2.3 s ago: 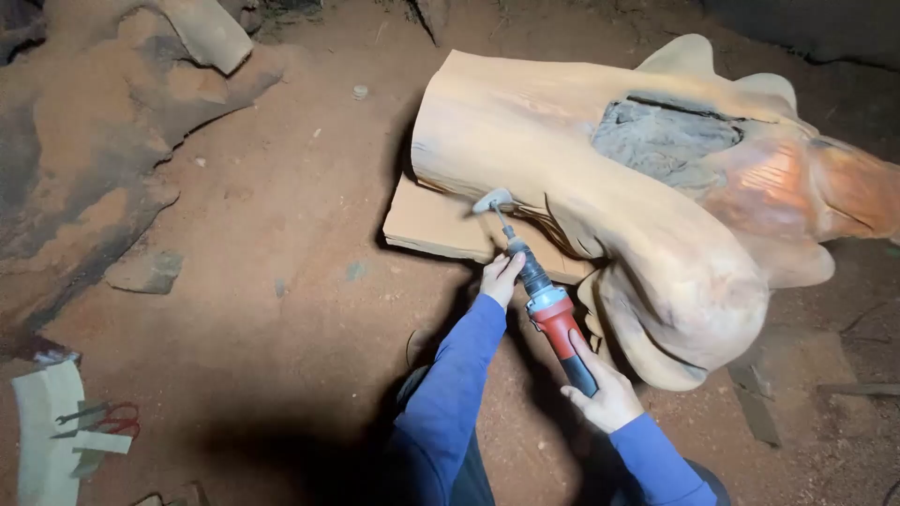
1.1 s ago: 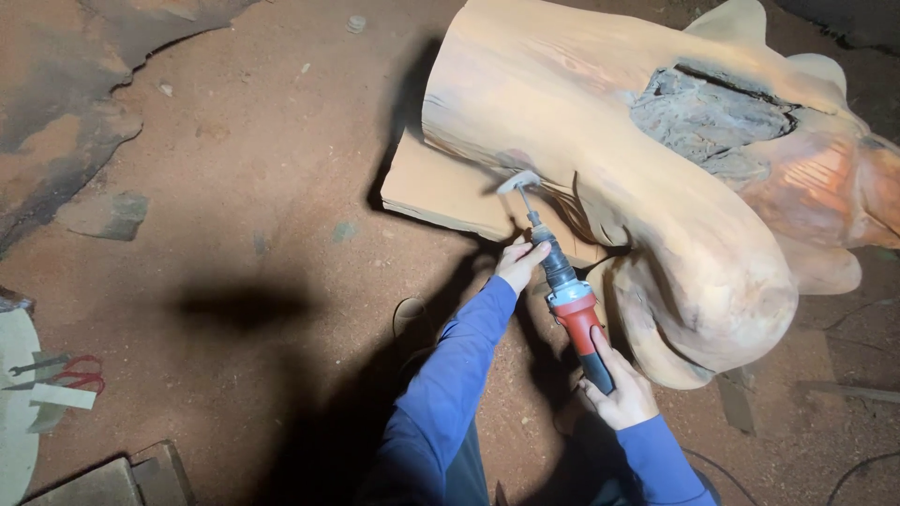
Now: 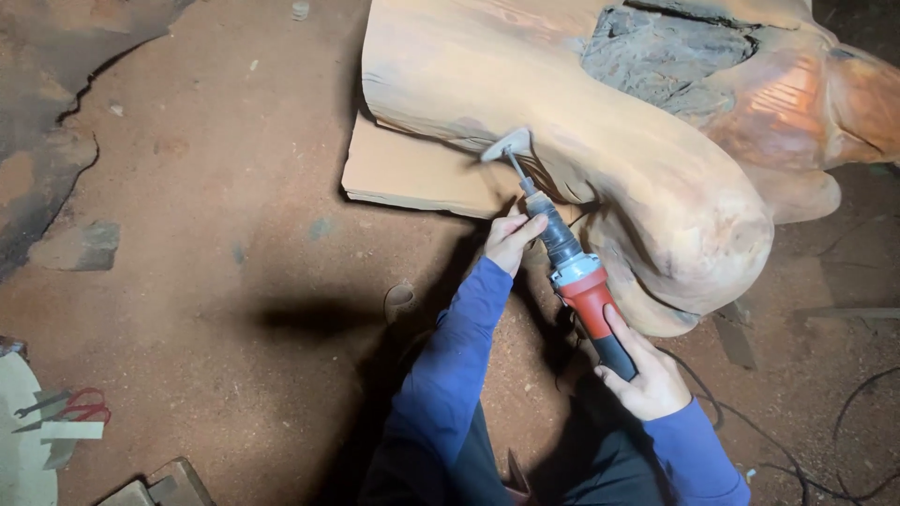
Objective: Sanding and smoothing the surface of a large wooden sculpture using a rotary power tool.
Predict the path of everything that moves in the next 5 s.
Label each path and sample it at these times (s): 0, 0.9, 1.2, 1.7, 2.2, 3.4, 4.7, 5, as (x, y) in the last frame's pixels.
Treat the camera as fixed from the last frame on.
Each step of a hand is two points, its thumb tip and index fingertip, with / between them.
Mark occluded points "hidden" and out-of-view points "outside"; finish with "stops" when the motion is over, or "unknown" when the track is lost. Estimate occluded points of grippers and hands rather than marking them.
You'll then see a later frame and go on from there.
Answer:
red and black rotary grinder: (577, 273) (552, 248) (548, 241) (524, 225) (530, 219) (469, 189) (489, 204) (508, 211)
left hand: (545, 217)/(550, 218) (525, 184)/(512, 190) (519, 177)/(513, 182) (485, 170)/(489, 174) (486, 171)/(491, 172) (424, 138)/(458, 139) (453, 151)/(465, 170) (472, 150)/(489, 172)
right hand: (603, 371)/(611, 307) (582, 348)/(580, 280) (580, 336)/(574, 269) (568, 315)/(557, 252) (588, 310)/(568, 246) (530, 268)/(495, 208) (558, 291)/(523, 225) (572, 306)/(540, 238)

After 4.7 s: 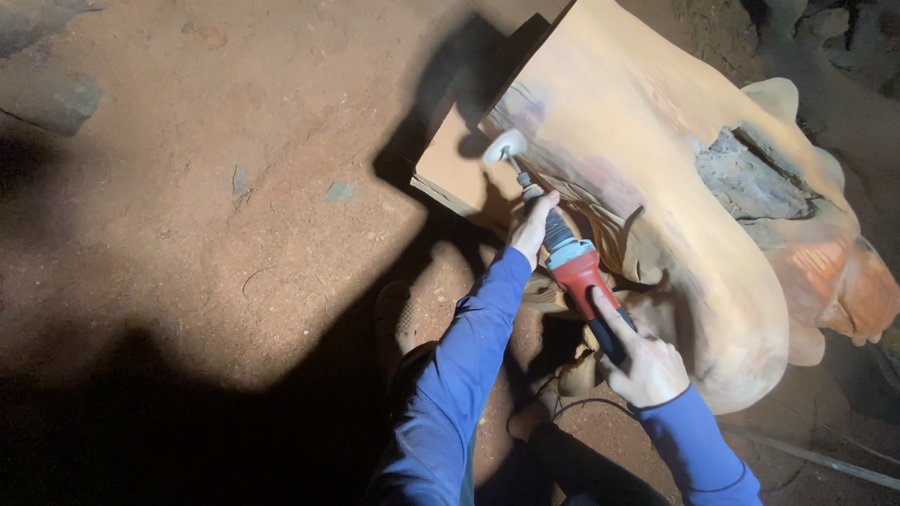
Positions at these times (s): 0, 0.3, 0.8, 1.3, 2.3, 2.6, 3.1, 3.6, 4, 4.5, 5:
red and black rotary grinder: (571, 257) (587, 271) (582, 286) (587, 307) (570, 303) (575, 317) (588, 327) (606, 336) (615, 344) (622, 337) (632, 343)
left hand: (557, 194)/(556, 214) (576, 201)/(575, 226) (573, 221)/(542, 225) (587, 243)/(560, 252) (574, 248)/(547, 253) (584, 262)/(561, 263) (596, 274)/(578, 272) (610, 278)/(586, 284) (621, 287)/(591, 293) (616, 276)/(625, 282) (625, 288)/(632, 288)
right hand: (607, 363)/(599, 291) (616, 381)/(612, 309) (609, 393)/(609, 323) (598, 412)/(611, 347) (580, 396)/(591, 337) (578, 407)/(593, 353) (592, 425)/(607, 362) (617, 440)/(627, 370) (627, 455)/(635, 381) (644, 454)/(646, 373) (652, 456)/(656, 374)

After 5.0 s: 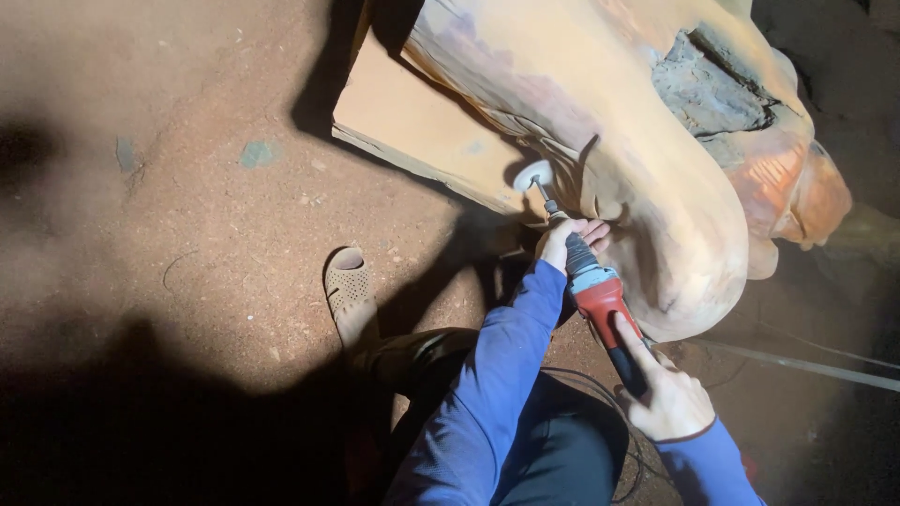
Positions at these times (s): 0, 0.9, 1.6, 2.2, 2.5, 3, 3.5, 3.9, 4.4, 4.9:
red and black rotary grinder: (593, 281) (602, 291) (605, 293) (616, 282) (616, 275) (614, 276) (622, 289) (629, 314) (624, 330) (612, 335)
left hand: (583, 223)/(590, 222) (595, 228)/(607, 223) (598, 228)/(604, 227) (602, 219)/(601, 225) (599, 214)/(613, 209) (592, 211)/(594, 211) (612, 215)/(622, 208) (628, 244)/(618, 249) (629, 259)/(620, 269) (626, 271)/(617, 276)
right hand: (619, 395)/(619, 314) (624, 412)/(628, 326) (628, 413)/(630, 328) (755, 461)/(719, 396) (669, 420)/(690, 451) (665, 441)/(734, 407) (661, 455)/(726, 428) (657, 477)/(716, 453) (640, 480)/(695, 459) (611, 478)/(665, 457)

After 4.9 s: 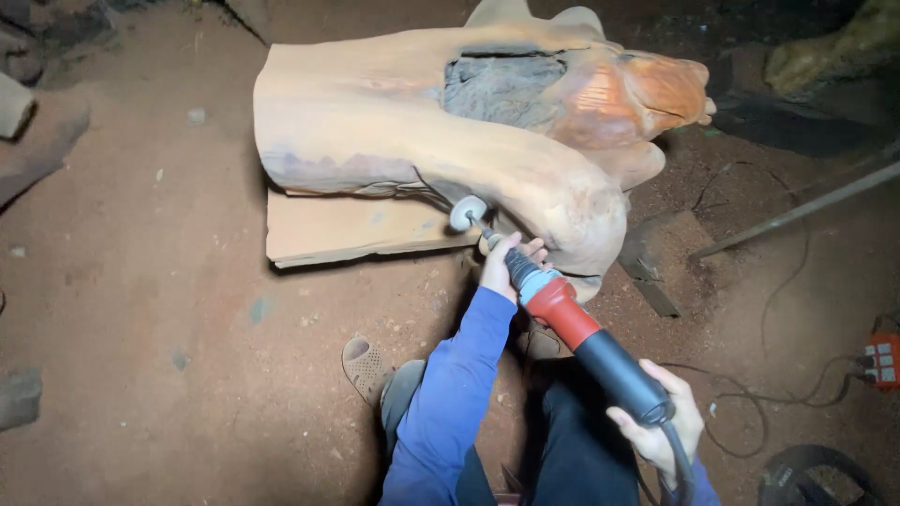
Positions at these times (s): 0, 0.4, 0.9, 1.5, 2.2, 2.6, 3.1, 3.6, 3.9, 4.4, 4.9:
red and black rotary grinder: (541, 288) (503, 366) (571, 372) (596, 357) (616, 351) (616, 360) (610, 387) (575, 340) (579, 353) (548, 319) (574, 333)
left hand: (520, 235)/(522, 242) (485, 286)/(492, 289) (578, 312)/(566, 304) (602, 301)/(595, 299) (627, 292)/(621, 291) (632, 300)/(628, 301) (614, 330)/(603, 331) (560, 286)/(565, 291) (570, 297)/(559, 303) (536, 258)/(543, 262) (563, 268)/(570, 266)
right hand: (611, 409)/(651, 365) (585, 462)/(569, 399) (575, 483)/(605, 402) (601, 460)/(620, 384) (622, 449)/(641, 373) (615, 455)/(649, 381) (624, 489)/(641, 412) (599, 432)/(604, 354) (596, 449)/(608, 367) (567, 412)/(578, 333) (594, 434)/(613, 355)

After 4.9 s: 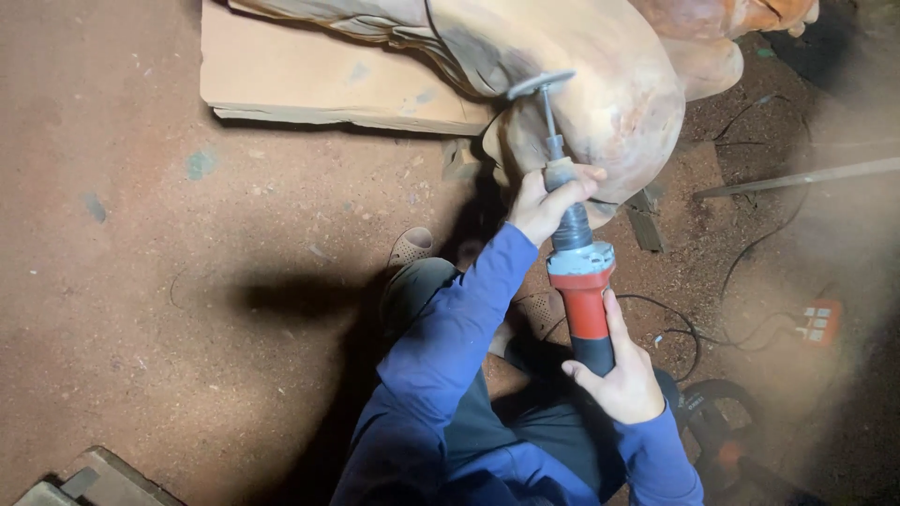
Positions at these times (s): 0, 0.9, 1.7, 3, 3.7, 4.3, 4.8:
red and black rotary grinder: (579, 263) (592, 305) (551, 280) (545, 282) (539, 271) (550, 280) (557, 287)
left hand: (592, 186)/(600, 185) (601, 238)/(603, 238) (556, 219)/(543, 225) (541, 217)/(518, 231) (525, 211)/(504, 223) (537, 220)/(514, 230) (546, 222)/(523, 229)
right hand: (570, 366)/(611, 291) (587, 406)/(617, 331) (553, 372)/(576, 299) (552, 362)/(566, 290) (551, 352)/(563, 282) (562, 361)/(574, 291) (567, 367)/(580, 301)

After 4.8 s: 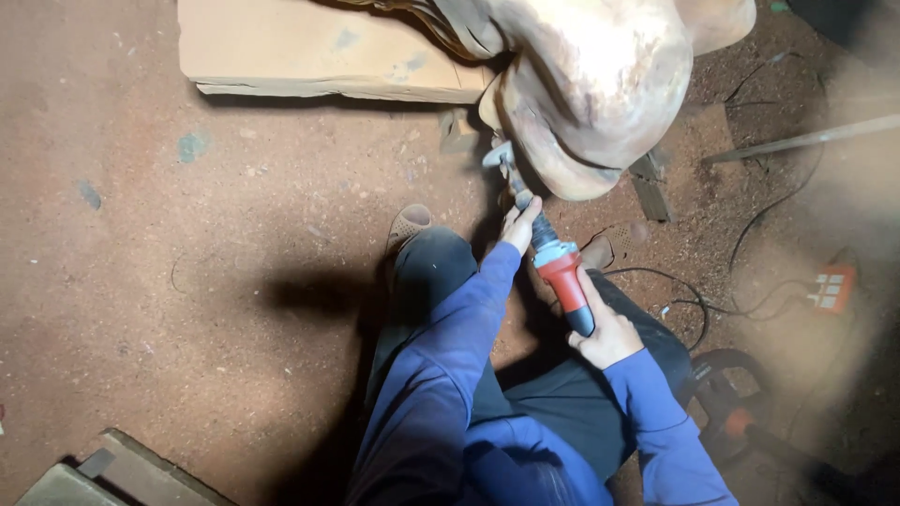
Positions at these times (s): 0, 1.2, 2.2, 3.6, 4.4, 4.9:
left hand: (544, 191)/(521, 201) (529, 194)/(510, 207) (548, 207)/(531, 217) (552, 203)/(534, 216) (546, 210)/(531, 228) (547, 218)/(532, 235)

